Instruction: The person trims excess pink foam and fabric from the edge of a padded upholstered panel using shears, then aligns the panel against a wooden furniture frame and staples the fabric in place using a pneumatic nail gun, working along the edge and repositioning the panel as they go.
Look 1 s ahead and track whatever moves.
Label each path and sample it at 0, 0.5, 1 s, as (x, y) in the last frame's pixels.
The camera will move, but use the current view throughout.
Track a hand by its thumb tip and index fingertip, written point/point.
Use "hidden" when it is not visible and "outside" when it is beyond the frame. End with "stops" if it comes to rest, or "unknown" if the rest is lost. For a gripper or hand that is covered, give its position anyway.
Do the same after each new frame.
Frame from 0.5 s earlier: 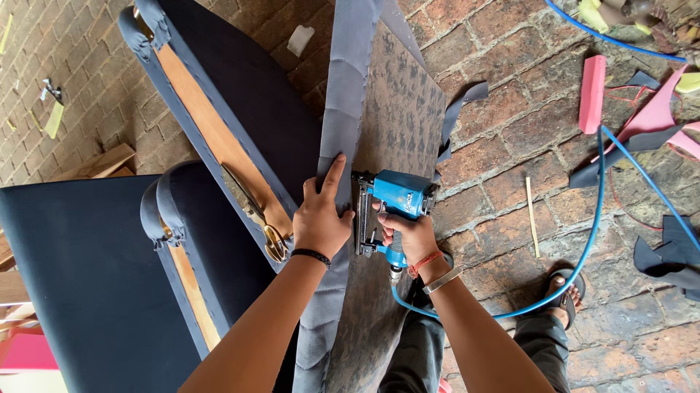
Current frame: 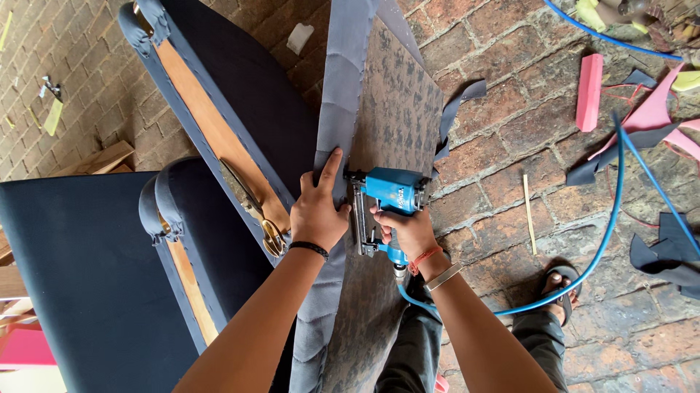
blue pneumatic staple gun: (390, 199) (389, 210) (439, 246)
left hand: (344, 207)/(336, 150) (348, 205)/(336, 149) (356, 261)/(310, 226)
right hand: (378, 216)/(374, 208) (375, 228)/(374, 222) (422, 256)/(426, 258)

